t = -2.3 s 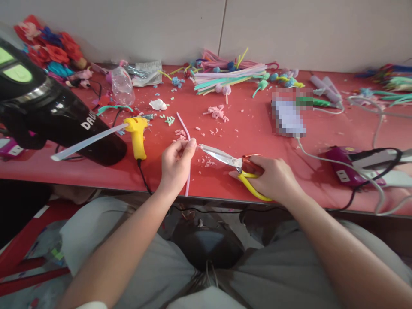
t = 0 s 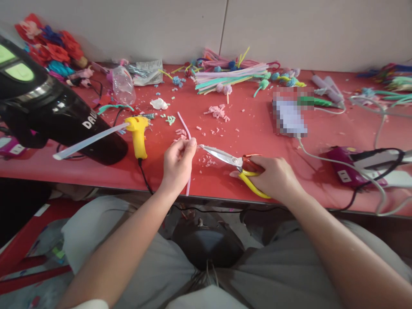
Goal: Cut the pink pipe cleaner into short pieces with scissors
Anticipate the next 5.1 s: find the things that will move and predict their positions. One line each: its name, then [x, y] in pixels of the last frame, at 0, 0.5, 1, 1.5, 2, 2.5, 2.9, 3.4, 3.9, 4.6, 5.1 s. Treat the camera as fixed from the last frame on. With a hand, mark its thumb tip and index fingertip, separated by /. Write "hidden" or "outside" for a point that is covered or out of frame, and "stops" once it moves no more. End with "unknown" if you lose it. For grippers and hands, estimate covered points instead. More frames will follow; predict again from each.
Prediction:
scissors with yellow and red handles: [239, 163] [240, 163] [239, 163] [241, 161] [241, 163] [240, 162] [241, 160] [239, 160] [241, 156] [239, 147] [256, 140]
short pink pipe cleaner piece: [198, 146] [198, 146] [198, 146] [198, 146] [199, 146] [199, 145] [194, 141] [184, 129] hidden hidden hidden
short pink pipe cleaner piece: hidden hidden hidden hidden hidden hidden hidden hidden [202, 131] [224, 159] [228, 156]
left hand: [197, 138]/[192, 157] [200, 140]/[194, 154] [200, 140]/[195, 154] [199, 141]/[196, 151] [198, 141]/[197, 149] [199, 140]/[197, 149] [189, 137]/[189, 143] [183, 129]/[185, 131] [197, 127]/[197, 128] [224, 157]/[223, 159] [224, 158]/[226, 157]
right hand: [232, 172]/[260, 174] [233, 174]/[261, 175] [232, 173]/[262, 174] [234, 174]/[263, 174] [233, 175]/[261, 174] [233, 173]/[261, 175] [233, 172]/[260, 174] [232, 171]/[258, 173] [234, 169]/[260, 171] [225, 164]/[240, 166] [234, 161]/[247, 161]

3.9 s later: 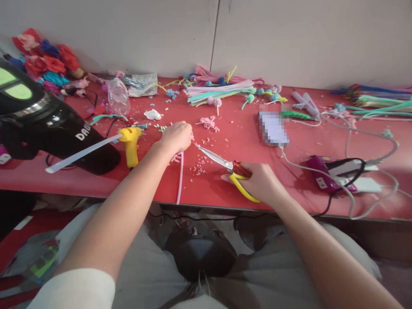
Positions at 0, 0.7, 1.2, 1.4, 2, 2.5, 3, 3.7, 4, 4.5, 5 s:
scissors with yellow and red handles: [230, 167] [226, 158] [241, 152] [238, 154] [233, 160] [237, 170] [235, 175] stops
short pink pipe cleaner piece: [194, 142] [213, 169] [216, 167] [216, 170] [215, 175] [197, 162] [195, 158] stops
left hand: [189, 138]/[190, 139] [213, 168]/[212, 170] [213, 169]/[215, 168] [213, 171]/[215, 171] [213, 175]/[213, 178] [195, 161]/[193, 166] [192, 158]/[190, 168] [188, 158]/[187, 169] [189, 157]/[187, 168] [192, 158]/[190, 168] [192, 159]/[191, 169]
right hand: [223, 179]/[247, 180] [214, 175]/[229, 176] [222, 172]/[235, 171] [221, 174]/[233, 173] [217, 178]/[231, 177] [231, 183]/[255, 184] [233, 184]/[253, 186] [229, 185]/[252, 186] stops

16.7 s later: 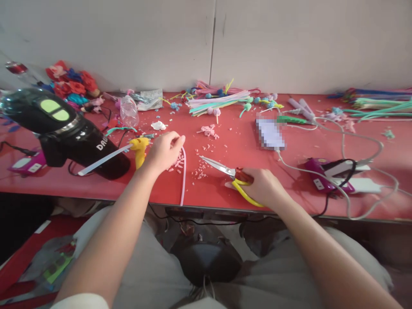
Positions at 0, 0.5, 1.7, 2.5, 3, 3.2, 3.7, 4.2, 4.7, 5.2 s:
scissors with yellow and red handles: [232, 173] [231, 172] [229, 152] [240, 150] [241, 151] [247, 163] [241, 176] stops
short pink pipe cleaner piece: hidden [199, 131] [210, 173] [217, 170] [215, 169] [205, 166] stops
left hand: [185, 139]/[182, 147] [196, 132]/[198, 130] [211, 174]/[210, 173] [214, 174]/[214, 173] [212, 170]/[211, 174] [204, 166]/[202, 170] [200, 166]/[200, 170] stops
right hand: [227, 183]/[247, 186] [228, 181]/[247, 183] [211, 175]/[226, 174] [218, 168]/[235, 171] [221, 169]/[237, 173] [235, 175]/[257, 179] [236, 187]/[261, 186] stops

